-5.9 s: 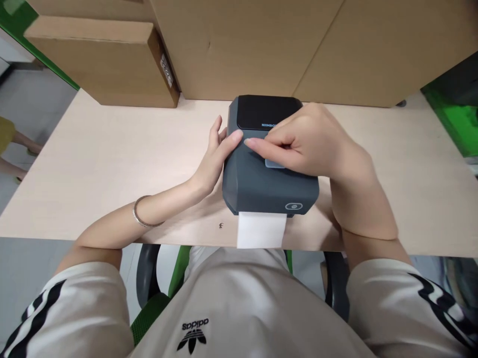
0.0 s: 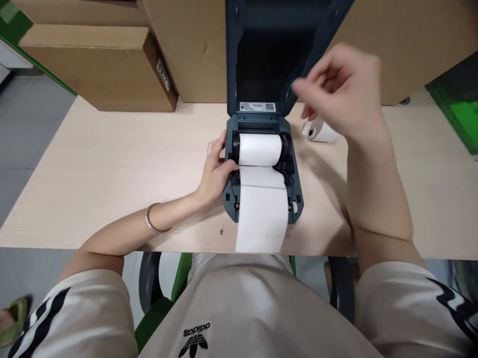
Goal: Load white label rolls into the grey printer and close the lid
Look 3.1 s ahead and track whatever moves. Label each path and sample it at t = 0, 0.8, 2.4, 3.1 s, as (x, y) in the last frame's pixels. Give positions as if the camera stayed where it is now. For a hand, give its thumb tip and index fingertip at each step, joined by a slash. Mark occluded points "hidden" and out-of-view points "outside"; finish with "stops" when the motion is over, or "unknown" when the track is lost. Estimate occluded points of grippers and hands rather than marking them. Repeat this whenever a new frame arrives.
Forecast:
large white label roll: (260, 149) (350, 105) (307, 135) (307, 135)
small white label roll: (321, 131) hidden (334, 120) (253, 151)
right hand: (282, 95)/(304, 91) (319, 145)/(329, 91) (325, 129)/(329, 128) (254, 159)/(246, 146)

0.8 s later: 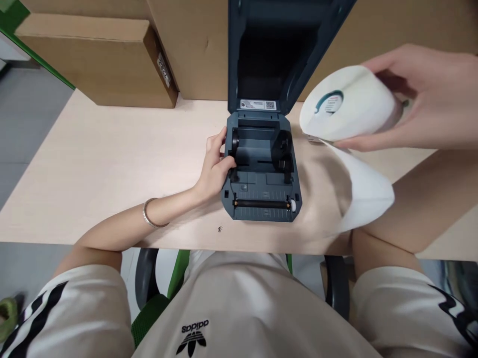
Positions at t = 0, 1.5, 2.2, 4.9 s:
large white label roll: (350, 104) (309, 134) stops
small white label roll: hidden (333, 120) (252, 149) hidden
left hand: (230, 164)/(229, 125) (229, 163)/(227, 126) (229, 163)/(226, 126) (243, 161)/(228, 124)
right hand: (318, 144)/(329, 90) (324, 129)/(328, 128) (253, 157)/(245, 144) unknown

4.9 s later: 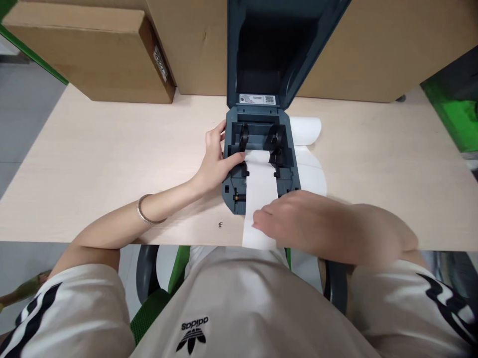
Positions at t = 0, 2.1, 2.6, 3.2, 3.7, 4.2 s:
grey printer lid: (275, 48) hidden (322, 52) (265, 153) stops
left hand: (243, 157)/(227, 120) (239, 146)/(230, 120) (210, 115)/(234, 121) (243, 139)/(227, 110) (245, 146)/(232, 107) (246, 147)/(234, 105)

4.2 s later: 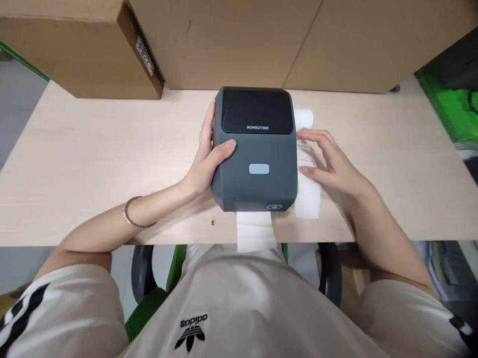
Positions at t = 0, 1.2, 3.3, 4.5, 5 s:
small white label roll: hidden hidden (251, 138) (327, 154) (332, 175)
left hand: (234, 142)/(223, 99) (227, 146)/(222, 102) (228, 151)/(221, 112) (223, 152)/(216, 113) (222, 152)/(216, 113)
right hand: (296, 166)/(288, 135) (270, 175)/(262, 171) (244, 151)/(250, 143) (301, 140)/(308, 151) (301, 144)/(307, 137)

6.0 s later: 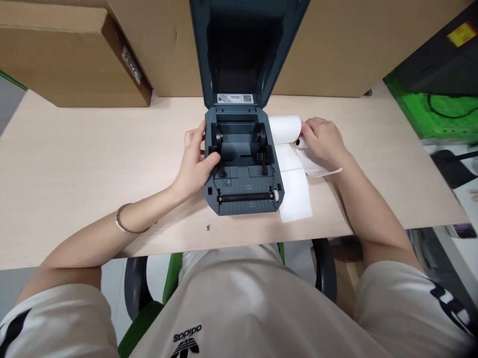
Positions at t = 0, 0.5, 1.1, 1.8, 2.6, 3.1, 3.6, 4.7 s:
grey printer lid: (243, 47) (243, 47) (243, 47) (243, 47) (243, 47) (246, 99) (249, 151) (247, 155)
large white label roll: (285, 128) (286, 117) (288, 100) (238, 142) stops
left hand: (215, 157)/(205, 120) (215, 157)/(207, 120) (216, 152)/(211, 120) (216, 152)/(210, 118) (215, 147)/(205, 118) (192, 124)/(202, 115) (212, 122)/(204, 104) (222, 143)/(218, 109)

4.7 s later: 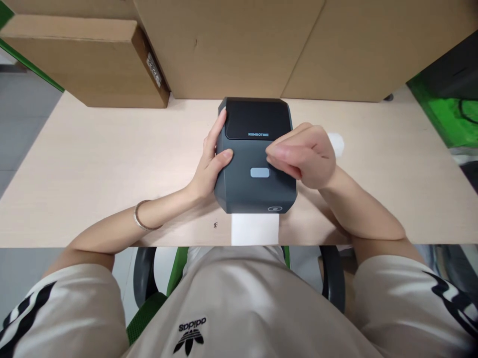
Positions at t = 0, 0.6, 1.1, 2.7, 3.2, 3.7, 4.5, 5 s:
grey printer lid: (258, 155) (258, 155) (258, 155) hidden hidden (262, 52) stops
large white label roll: (251, 142) (251, 142) (251, 142) (251, 142) (251, 142) (251, 142) (313, 94) (291, 121)
left hand: (234, 142)/(231, 110) (208, 126)/(215, 111) (202, 124)/(214, 113) (216, 137)/(218, 122) (226, 158)/(218, 124) stops
right hand: (258, 147)/(295, 172) (277, 166)/(272, 186) (275, 192)/(271, 180) unknown

